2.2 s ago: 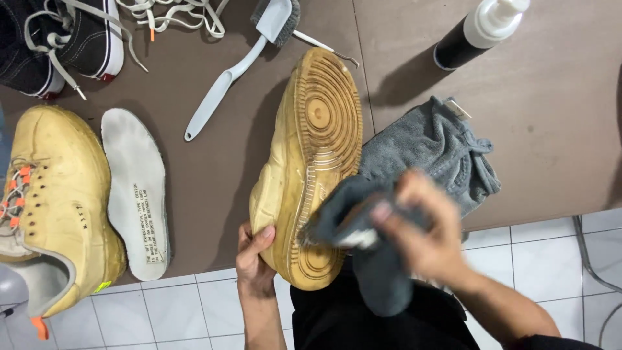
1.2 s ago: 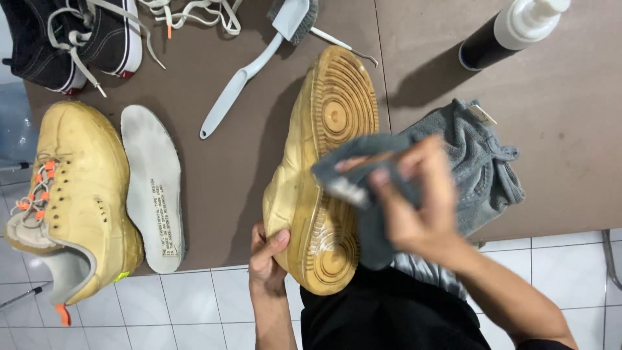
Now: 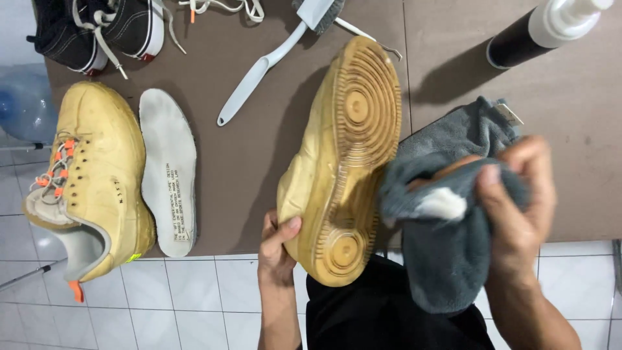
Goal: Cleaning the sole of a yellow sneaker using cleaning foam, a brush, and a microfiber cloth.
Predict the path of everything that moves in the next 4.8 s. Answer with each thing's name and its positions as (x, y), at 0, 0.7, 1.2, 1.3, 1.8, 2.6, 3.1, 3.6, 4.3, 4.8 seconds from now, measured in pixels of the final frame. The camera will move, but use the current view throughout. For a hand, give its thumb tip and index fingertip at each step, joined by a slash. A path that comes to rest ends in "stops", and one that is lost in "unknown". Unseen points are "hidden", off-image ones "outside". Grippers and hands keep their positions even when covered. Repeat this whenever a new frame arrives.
grey and pink microfiber cloth: (445, 224) (431, 212) (428, 212) (431, 212) (384, 217) (390, 230) (391, 243) (386, 214) (526, 162) outside
black and white foam pump bottle: (542, 29) (542, 29) (542, 29) (542, 29) (542, 29) (542, 29) (542, 29) (542, 29) (542, 29) (570, 32)
left hand: (297, 222)/(308, 214) (292, 222)/(305, 214) (290, 220)/(305, 209) (291, 220)/(305, 208) (291, 222)/(306, 210) (290, 224)/(300, 217) (294, 226)/(306, 210) (305, 225)/(295, 240) (298, 221)/(300, 215) (282, 216)/(301, 200)
right hand: (480, 174)/(501, 182) (445, 174)/(434, 160) (472, 190)/(463, 207) (461, 185)/(465, 210) (356, 157)/(388, 176) (376, 206)/(361, 197) (356, 245)/(345, 225) (357, 226)/(337, 233) unknown

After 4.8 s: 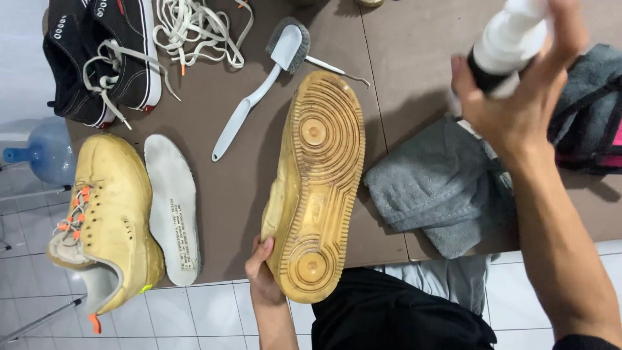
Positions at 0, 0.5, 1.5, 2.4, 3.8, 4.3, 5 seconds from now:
black and white foam pump bottle: (503, 49) (352, 147) (376, 154) (524, 12) stops
small black scrub brush: hidden hidden hidden hidden (345, 139) (348, 154) (378, 132)
left hand: (271, 236)/(288, 219) (272, 235)/(286, 227) (273, 235)/(289, 219) (278, 235)/(297, 215) (288, 239)/(309, 227) (286, 239)/(303, 222) (284, 237)/(300, 222)
right hand: (457, 57)/(546, 3) (353, 151)/(316, 149) (390, 154)/(350, 151) outside (335, 149)/(360, 138) (336, 163)/(354, 151) (362, 149)/(377, 135)

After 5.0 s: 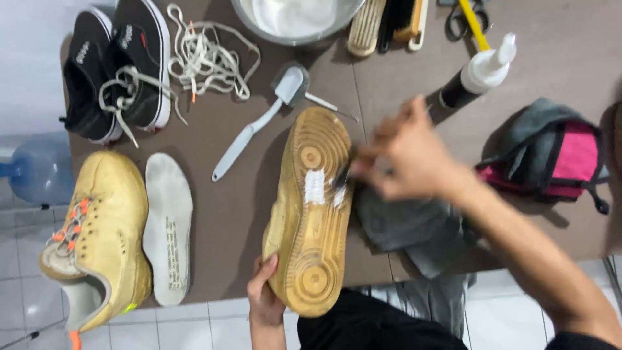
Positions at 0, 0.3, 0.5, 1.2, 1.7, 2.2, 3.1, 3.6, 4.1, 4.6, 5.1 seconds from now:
small black scrub brush: (364, 160) (345, 184) (350, 155) (374, 158) (363, 159) (326, 168) hidden hidden (343, 1) (344, 137) (354, 131)
left hand: (276, 255)/(292, 242) (275, 257)/(290, 245) (274, 257)/(290, 240) (276, 255)/(291, 244) (276, 258)/(292, 244) (275, 254)/(293, 243) (281, 260)/(300, 254) (284, 262)/(295, 263) (278, 256)/(295, 259) (273, 247)/(292, 230) (270, 249)/(288, 230)
right hand: (352, 173)/(364, 163) (334, 179)/(350, 178) (336, 177)/(346, 168) (359, 187)/(367, 181) (344, 185)/(358, 180) (305, 187)/(317, 178) unknown

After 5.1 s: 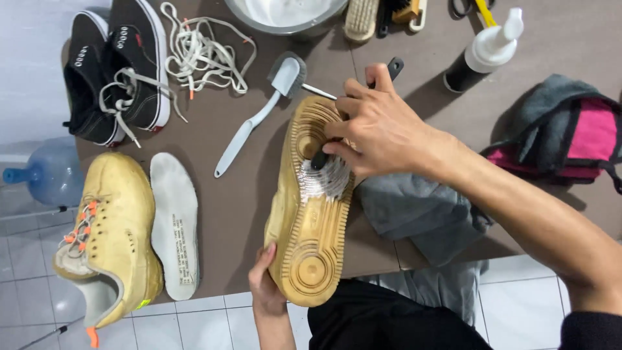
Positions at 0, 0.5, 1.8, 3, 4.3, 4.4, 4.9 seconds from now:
small black scrub brush: (352, 121) (378, 126) (372, 168) (364, 146) (317, 144) (316, 131) (316, 159)
left hand: (273, 243)/(291, 224) (277, 244)/(290, 233) (276, 243)/(290, 229) (279, 245)/(294, 234) (278, 249)/(295, 256) (278, 247)/(295, 253) (273, 241)/(297, 239)
right hand: (327, 149)/(343, 140) (355, 153)/(363, 141) (352, 192)/(357, 184) (340, 168)/(349, 162) (300, 183)/(305, 169) (301, 173)/(308, 162) (304, 197)/(311, 190)

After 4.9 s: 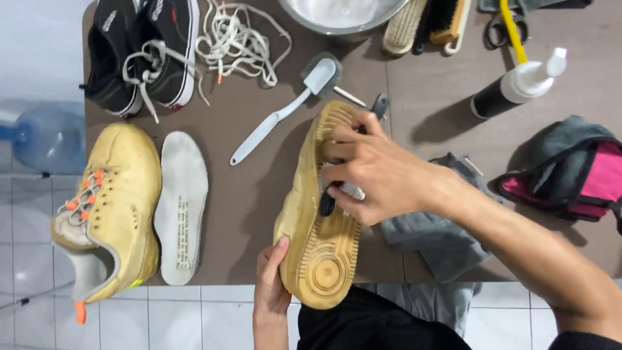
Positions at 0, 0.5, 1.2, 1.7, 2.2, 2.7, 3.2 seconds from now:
small black scrub brush: (350, 160) (348, 141) (365, 131) (365, 141) (361, 132) (389, 156) (407, 156)
left hand: (285, 237)/(307, 238) (284, 242)/(303, 246) (281, 238)/(302, 239) (282, 240)/(303, 243) (281, 238)/(297, 252) (283, 241)/(303, 242) (283, 238)/(303, 241)
right hand: (333, 196)/(340, 191) (323, 171)/(336, 169) (339, 159)/(349, 150) (343, 167)/(348, 164) (337, 163)/(336, 156) (391, 171)/(385, 184) (384, 173)/(391, 174)

